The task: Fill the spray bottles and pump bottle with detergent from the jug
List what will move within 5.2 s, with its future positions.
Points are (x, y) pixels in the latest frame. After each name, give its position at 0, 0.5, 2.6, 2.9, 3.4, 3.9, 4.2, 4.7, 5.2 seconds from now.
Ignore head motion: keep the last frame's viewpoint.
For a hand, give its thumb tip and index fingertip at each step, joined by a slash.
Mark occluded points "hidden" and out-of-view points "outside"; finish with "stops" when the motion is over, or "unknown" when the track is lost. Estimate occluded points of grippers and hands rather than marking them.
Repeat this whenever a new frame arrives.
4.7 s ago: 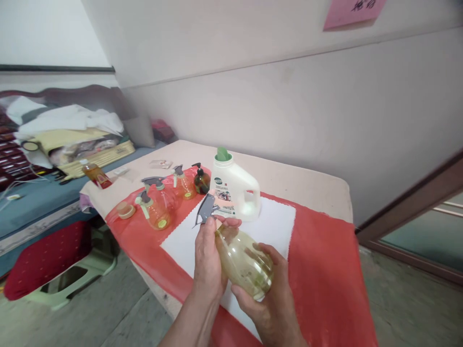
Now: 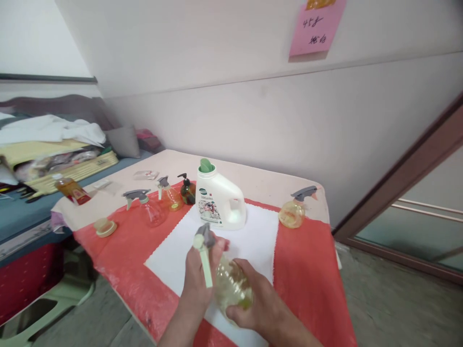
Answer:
white detergent jug: (218, 200) (218, 200) hidden hidden (330, 283) (327, 278) stops
ribbed yellow spray bottle: (233, 285) (232, 268) (203, 275) stops
grey and green trigger spray head: (204, 242) (114, 239) (161, 224) stops
left hand: (219, 239)/(220, 242) (140, 225)/(144, 235) (169, 222)/(170, 233) stops
right hand: (233, 309)/(225, 268) (229, 281)/(238, 250) unknown

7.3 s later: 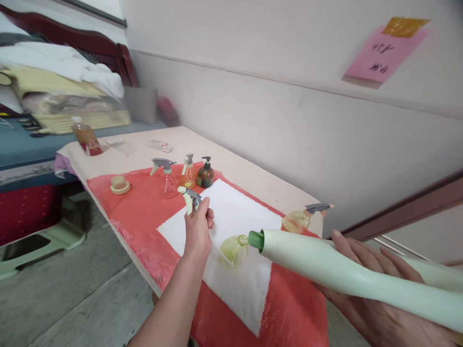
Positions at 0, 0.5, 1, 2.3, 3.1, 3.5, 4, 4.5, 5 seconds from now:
white detergent jug: (356, 276) (356, 276) (357, 275) (358, 276) (357, 276) (357, 276) (357, 276) (339, 275) (261, 201)
right hand: (351, 275)/(322, 248) (353, 274)/(322, 250) (353, 273)/(318, 250) (355, 277)/(326, 250) (359, 278)/(323, 251) (358, 276)/(322, 250) (355, 280)/(320, 250) (318, 264)/(325, 254) (264, 197)/(269, 194)

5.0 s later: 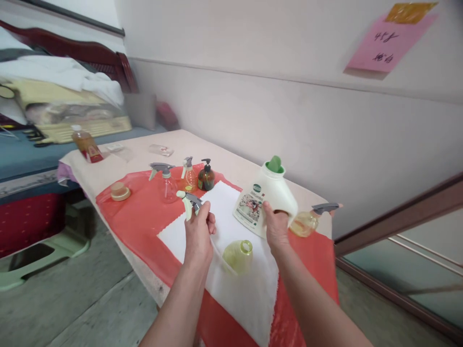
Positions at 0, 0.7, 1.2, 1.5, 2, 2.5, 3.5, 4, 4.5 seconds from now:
ribbed yellow spray bottle: (237, 256) (240, 258) (258, 261) (264, 259) (295, 268) (281, 259) (275, 265) (268, 260) (275, 257)
grey and green trigger spray head: (191, 201) (170, 210) (183, 213) (217, 226) (222, 223) (206, 215) stops
left hand: (209, 202)/(207, 212) (192, 201)/(198, 210) (212, 204)/(212, 213) (259, 223)/(258, 224) (262, 226)/(264, 233) (238, 213)/(239, 221) (244, 215)/(244, 223) (240, 214)/(238, 221) (240, 215)/(239, 222)
right hand: (266, 199)/(272, 195) (233, 269)/(245, 241) (254, 276)/(259, 243) (256, 276)/(269, 246) (270, 287)/(272, 247) (281, 287)/(275, 249) (286, 266)/(258, 255) (286, 257)/(250, 258) (282, 279)/(268, 249)

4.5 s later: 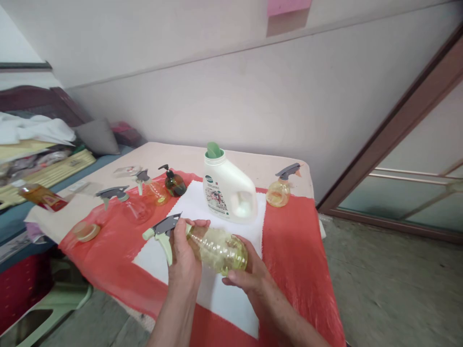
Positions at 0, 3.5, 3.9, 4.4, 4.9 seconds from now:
ribbed yellow spray bottle: (219, 251) (301, 203) stops
grey and green trigger spray head: (163, 229) (320, 184) stops
ribbed yellow spray bottle: (156, 192) (156, 192) (156, 192) (216, 243) (236, 266)
grey and green trigger spray head: (142, 177) (142, 177) (142, 177) (173, 207) (185, 220)
left hand: (183, 218)/(188, 225) (143, 193)/(144, 192) (143, 177)/(141, 176) (153, 199)/(154, 199) (193, 224)/(206, 216)

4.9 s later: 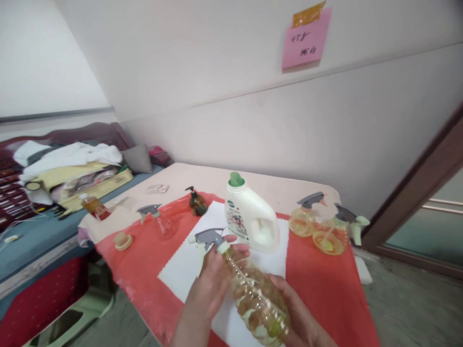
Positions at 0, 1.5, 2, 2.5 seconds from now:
ribbed yellow spray bottle: (257, 299) (250, 273) (225, 288) (218, 287)
grey and green trigger spray head: (208, 240) (134, 260) (139, 262) (144, 263)
left hand: (220, 247)/(230, 240) (148, 240)/(151, 246) unknown
right hand: (267, 273)/(246, 275) (251, 293)/(257, 257) (226, 308)/(234, 268) unknown

